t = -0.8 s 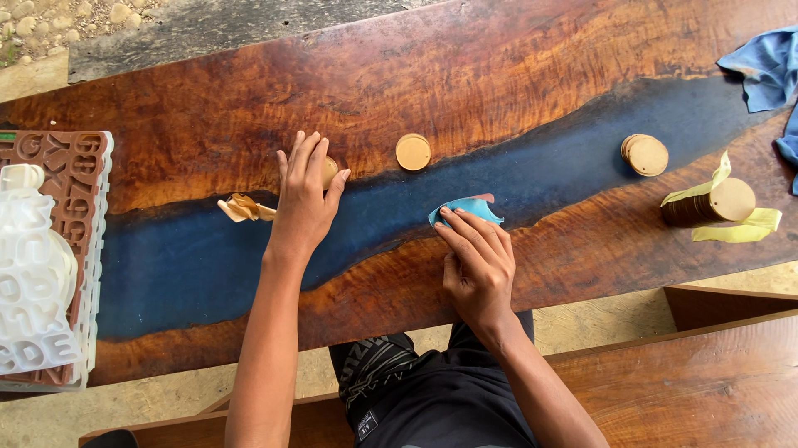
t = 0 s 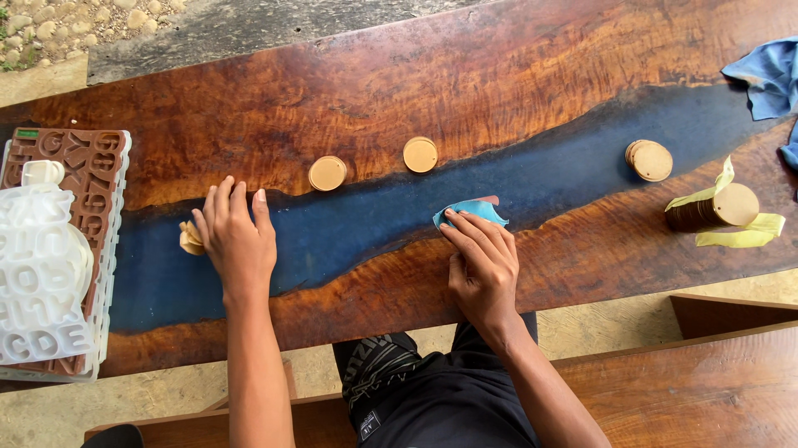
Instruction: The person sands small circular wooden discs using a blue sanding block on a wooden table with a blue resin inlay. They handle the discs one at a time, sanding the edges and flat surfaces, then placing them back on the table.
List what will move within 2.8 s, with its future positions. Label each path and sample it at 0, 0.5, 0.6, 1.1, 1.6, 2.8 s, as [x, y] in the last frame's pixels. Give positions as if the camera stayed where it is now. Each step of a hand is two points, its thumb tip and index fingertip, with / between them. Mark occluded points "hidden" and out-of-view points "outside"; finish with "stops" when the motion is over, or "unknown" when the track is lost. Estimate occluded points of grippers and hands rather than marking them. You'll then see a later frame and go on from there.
crumpled tan paper scraps: [194, 236] [207, 247] stops
round wooden disc: [420, 154] [420, 154] [423, 153] [412, 143] [420, 177] [411, 244]
blue folded sandpaper: [470, 214] [475, 215] [478, 215] [477, 214] [481, 212] [461, 234]
left hand: [260, 195]/[245, 186] [428, 180]/[421, 149] [434, 170]/[429, 147] [416, 150]/[409, 126] [432, 188]/[417, 161] [417, 245]/[406, 235]
right hand: [463, 246]/[440, 229] [468, 245]/[446, 228] [470, 244]/[450, 228] [469, 245]/[447, 229] [470, 238]/[453, 225] [457, 249]/[453, 249]

